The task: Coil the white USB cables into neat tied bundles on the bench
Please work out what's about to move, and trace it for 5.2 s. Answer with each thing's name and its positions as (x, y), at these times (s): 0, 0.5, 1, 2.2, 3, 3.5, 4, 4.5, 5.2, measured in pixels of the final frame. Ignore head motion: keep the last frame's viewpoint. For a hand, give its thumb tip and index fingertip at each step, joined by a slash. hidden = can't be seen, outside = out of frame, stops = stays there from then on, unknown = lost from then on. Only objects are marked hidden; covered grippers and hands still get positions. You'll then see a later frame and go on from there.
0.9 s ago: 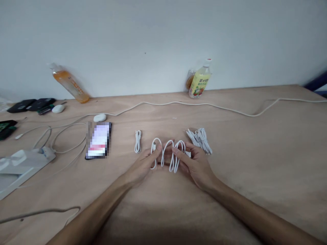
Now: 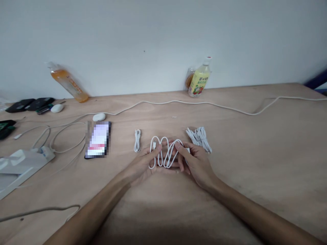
white USB cable: (166, 152) (166, 153) (166, 153) (164, 147) stops
left hand: (166, 145)/(173, 140) (165, 144)/(172, 140) (172, 158)/(170, 135) (164, 147)/(165, 133) (168, 150)/(168, 135) (170, 154)/(170, 142) (171, 156)/(168, 148) (171, 155)/(168, 143) (170, 154)/(168, 140)
right hand: (173, 142)/(171, 153) (174, 142)/(182, 164) (173, 142)/(180, 161) (182, 136)/(182, 157) (169, 148)/(171, 148) (170, 147)/(176, 148) (168, 149)/(171, 149) (169, 146)/(176, 149) (172, 145)/(171, 146)

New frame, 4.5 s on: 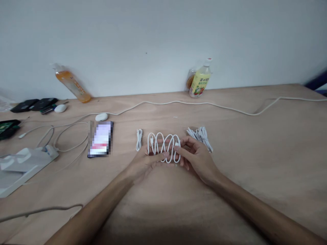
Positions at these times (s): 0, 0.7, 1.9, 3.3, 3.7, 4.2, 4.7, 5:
left hand: (172, 154)/(169, 143) (171, 153)/(169, 140) (173, 158)/(169, 134) (146, 132)/(169, 136) (145, 132)/(168, 135) stops
right hand: (171, 146)/(177, 148) (173, 144)/(172, 146) (170, 147)/(174, 148) (172, 145)/(176, 148) (171, 145)/(176, 148) (172, 145)/(175, 146) (176, 141)/(177, 144) (176, 142)/(177, 146)

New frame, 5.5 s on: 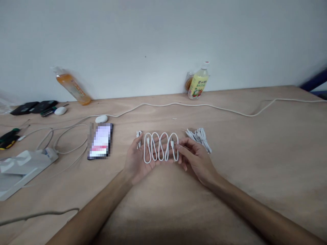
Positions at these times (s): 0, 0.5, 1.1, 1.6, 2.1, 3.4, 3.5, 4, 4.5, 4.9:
right hand: (173, 144)/(176, 149) (174, 143)/(176, 147) (170, 147)/(175, 150) (170, 148)/(173, 151) (171, 147)/(173, 150) (171, 147)/(174, 150) (171, 147)/(174, 150) (176, 142)/(177, 146) (179, 142)/(178, 145) (179, 143)/(179, 145)

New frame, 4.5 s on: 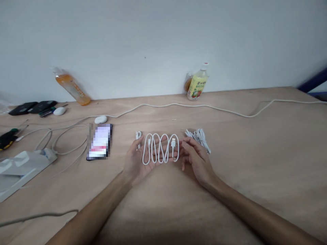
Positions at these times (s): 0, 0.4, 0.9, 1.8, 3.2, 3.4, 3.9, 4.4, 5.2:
right hand: (179, 142)/(178, 145) (179, 143)/(179, 145) (173, 146)/(176, 148) (175, 143)/(177, 148) (174, 145)/(176, 148) stops

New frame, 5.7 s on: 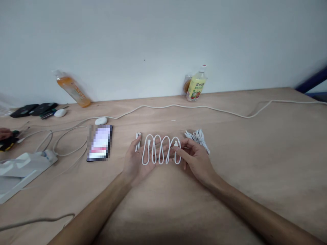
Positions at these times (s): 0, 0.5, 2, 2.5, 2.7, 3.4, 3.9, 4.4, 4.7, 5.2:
left hand: (144, 135)/(164, 136) (142, 134)/(163, 135) (162, 146)/(165, 141) (157, 143)/(163, 141) (158, 143)/(163, 142) (162, 144)/(160, 148) (162, 143)/(164, 143) (164, 144)/(166, 146) stops
right hand: (172, 145)/(175, 149) (171, 148)/(172, 147) (171, 152)/(175, 142) (171, 149)/(176, 145) (170, 150)/(175, 145) (172, 148)/(171, 147) (172, 146)/(174, 149) (175, 146)/(177, 151) (172, 148)/(172, 153) (173, 146)/(172, 150)

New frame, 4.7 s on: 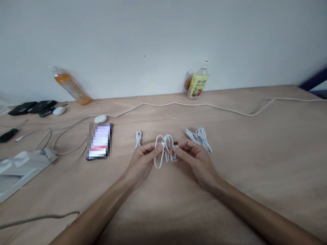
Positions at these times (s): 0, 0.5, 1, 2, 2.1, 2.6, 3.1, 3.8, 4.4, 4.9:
white USB cable: (166, 150) (165, 150) (167, 157) (168, 157) (167, 157) (165, 159) (164, 158) (163, 166) (167, 168) (170, 171)
left hand: (166, 145)/(169, 147) (165, 145)/(167, 146) (169, 150)/(173, 151) (169, 150)/(171, 156) (169, 151)/(170, 156) (170, 152)/(172, 154) (172, 152)/(171, 154) (167, 146)/(165, 156) (183, 181)/(183, 156) (179, 182)/(183, 154)
right hand: (173, 147)/(173, 152) (174, 145)/(173, 149) (169, 149)/(170, 154) (170, 149)/(168, 151) (170, 149)/(168, 151) (170, 150)/(172, 153) (167, 154)/(164, 147) (165, 161)/(168, 158) (176, 161)/(167, 155) (172, 163)/(166, 166)

